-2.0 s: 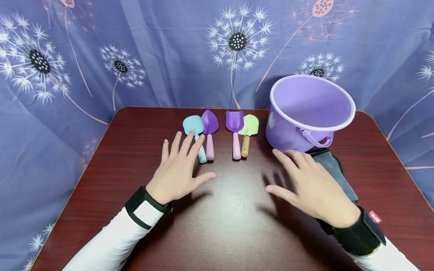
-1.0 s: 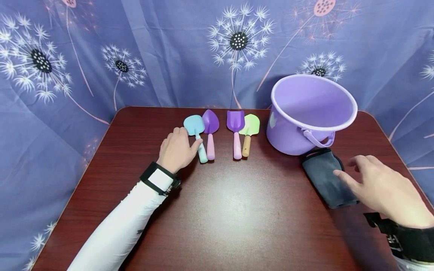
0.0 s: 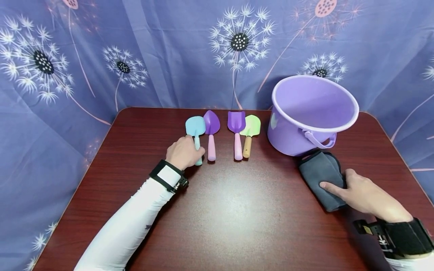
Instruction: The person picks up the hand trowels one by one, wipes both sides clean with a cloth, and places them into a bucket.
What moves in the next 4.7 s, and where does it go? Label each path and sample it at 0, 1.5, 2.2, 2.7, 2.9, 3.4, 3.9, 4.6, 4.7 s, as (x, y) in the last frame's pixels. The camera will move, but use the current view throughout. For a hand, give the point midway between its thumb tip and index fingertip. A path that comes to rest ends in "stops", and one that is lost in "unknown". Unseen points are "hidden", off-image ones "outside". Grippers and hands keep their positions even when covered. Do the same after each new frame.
light blue hand trowel: (197, 138) (181, 137) (188, 129) (204, 127) (210, 129) (219, 131) (215, 135) (223, 134) (225, 134)
grey and pink folded cloth: (324, 181) (322, 184) (300, 165) (277, 142) (268, 130) (253, 119) (246, 121) (251, 118) (252, 117)
left hand: (198, 149) (176, 147) (179, 141) (191, 140) (196, 140) (205, 138) (210, 137) (214, 138) (214, 138)
right hand: (337, 185) (331, 180) (309, 165) (288, 142) (281, 133) (269, 123) (263, 121) (269, 115) (270, 113)

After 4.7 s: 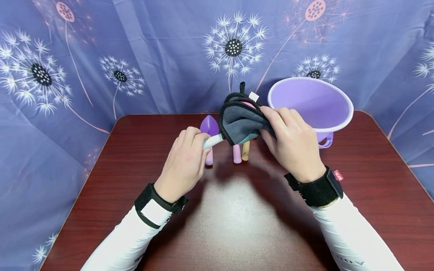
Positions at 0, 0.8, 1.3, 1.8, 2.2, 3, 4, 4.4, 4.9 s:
light blue hand trowel: (221, 137) (226, 134) (226, 134) (216, 142) (219, 142) (220, 142) (227, 137) (229, 135) (232, 139)
grey and pink folded cloth: (245, 120) (258, 108) (252, 112) (241, 124) (240, 121) (238, 122) (254, 114) (259, 109) (255, 113)
right hand: (265, 116) (279, 108) (273, 112) (261, 122) (258, 125) (254, 127) (275, 115) (281, 110) (276, 113)

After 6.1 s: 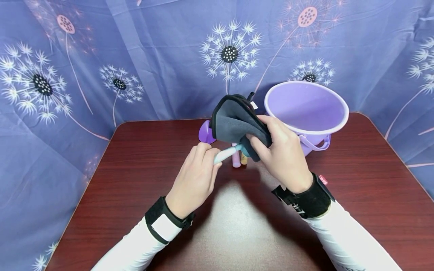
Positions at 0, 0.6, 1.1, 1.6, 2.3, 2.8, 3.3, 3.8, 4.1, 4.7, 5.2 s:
light blue hand trowel: (236, 148) (235, 147) (234, 145) (231, 140) (227, 139) (227, 140) (224, 145) (223, 147) (223, 148) (230, 149) (232, 148)
grey and pink folded cloth: (239, 123) (244, 122) (255, 113) (262, 107) (247, 116) (239, 124) (235, 132) (235, 136) (233, 133) (231, 131) (235, 127)
left hand: (222, 158) (222, 157) (219, 155) (214, 151) (211, 149) (213, 151) (215, 152) (217, 153) stops
right hand: (255, 126) (255, 126) (270, 115) (279, 111) (264, 122) (250, 133) (241, 138) (240, 137) (239, 138) (246, 134) (255, 127)

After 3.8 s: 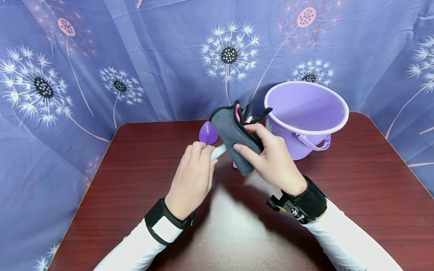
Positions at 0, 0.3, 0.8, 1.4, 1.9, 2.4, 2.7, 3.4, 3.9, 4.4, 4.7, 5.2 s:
light blue hand trowel: (223, 148) (223, 149) (230, 149) (232, 149) (232, 147) (232, 142) (227, 140) (219, 141) (204, 147) (200, 152) (212, 156) (223, 152)
grey and pink folded cloth: (235, 136) (233, 134) (230, 132) (235, 127) (244, 121) (251, 113) (245, 115) (232, 127) (225, 134) (223, 132) (222, 133) (230, 130)
left hand: (217, 154) (217, 154) (219, 156) (218, 156) (217, 156) (214, 153) (212, 151) (208, 149) (204, 147) (208, 154) (215, 154) (212, 165)
right hand: (240, 138) (239, 139) (246, 135) (255, 128) (265, 121) (272, 117) (266, 120) (245, 138) (240, 143) (242, 141) (242, 140) (250, 132)

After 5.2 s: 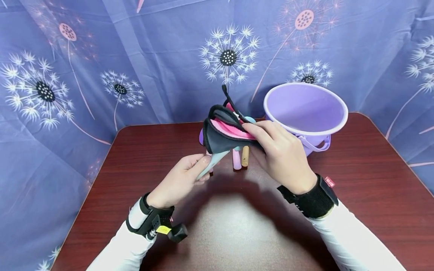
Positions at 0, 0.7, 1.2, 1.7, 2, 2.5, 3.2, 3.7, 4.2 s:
light blue hand trowel: (222, 154) (230, 148) (230, 146) (230, 147) (229, 146) (227, 146) (215, 153) (211, 154) (224, 146)
grey and pink folded cloth: (229, 132) (254, 110) (263, 106) (257, 111) (250, 114) (237, 124) (229, 130) (236, 136) (248, 126)
left hand: (212, 166) (213, 167) (213, 167) (219, 165) (220, 165) (221, 163) (216, 157) (213, 159) (217, 160)
right hand: (249, 134) (273, 117) (279, 113) (272, 119) (264, 124) (251, 133) (245, 139) (258, 133) (273, 123)

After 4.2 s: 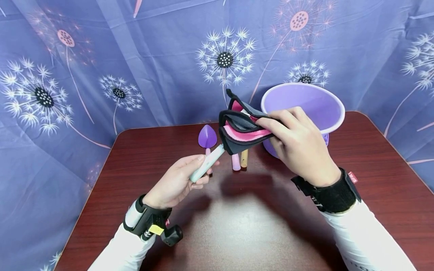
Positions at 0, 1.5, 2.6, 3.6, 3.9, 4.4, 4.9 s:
light blue hand trowel: (221, 148) (221, 141) (216, 139) (226, 148) (228, 149) stops
grey and pink folded cloth: (244, 128) (247, 120) (237, 142) (242, 121) (248, 116) (255, 110) (256, 106)
left hand: (214, 162) (218, 163) (217, 158) (220, 165) (221, 166) (219, 167) (211, 171)
right hand: (269, 124) (256, 131) (238, 148) (258, 132) (265, 126) (273, 120) (278, 115)

